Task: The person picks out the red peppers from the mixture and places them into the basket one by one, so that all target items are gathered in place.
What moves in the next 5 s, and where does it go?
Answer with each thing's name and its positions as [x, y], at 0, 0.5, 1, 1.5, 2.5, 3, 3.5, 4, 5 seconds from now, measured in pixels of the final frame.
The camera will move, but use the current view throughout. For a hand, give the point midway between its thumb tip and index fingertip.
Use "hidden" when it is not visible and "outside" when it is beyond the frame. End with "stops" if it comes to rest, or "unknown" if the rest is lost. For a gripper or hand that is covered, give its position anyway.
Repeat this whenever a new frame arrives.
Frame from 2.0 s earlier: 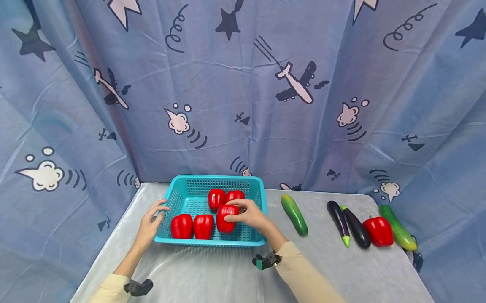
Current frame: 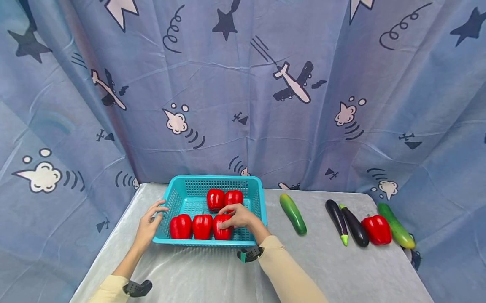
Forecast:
right hand: [227, 219] [229, 218] [235, 213] [248, 205] [293, 207] [319, 215] [333, 219] [346, 218] [388, 210]

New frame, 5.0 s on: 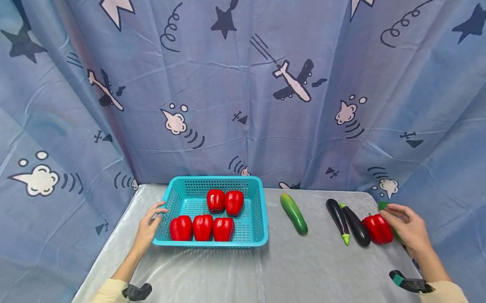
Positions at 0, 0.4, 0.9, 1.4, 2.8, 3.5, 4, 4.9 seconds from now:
red bell pepper: [378, 229] [378, 229] [377, 228] [378, 223] [330, 214] [303, 209] [278, 201] [251, 205]
right hand: [390, 209] [385, 212] [381, 216] [385, 213] [342, 205] [315, 200] [288, 192] [259, 199]

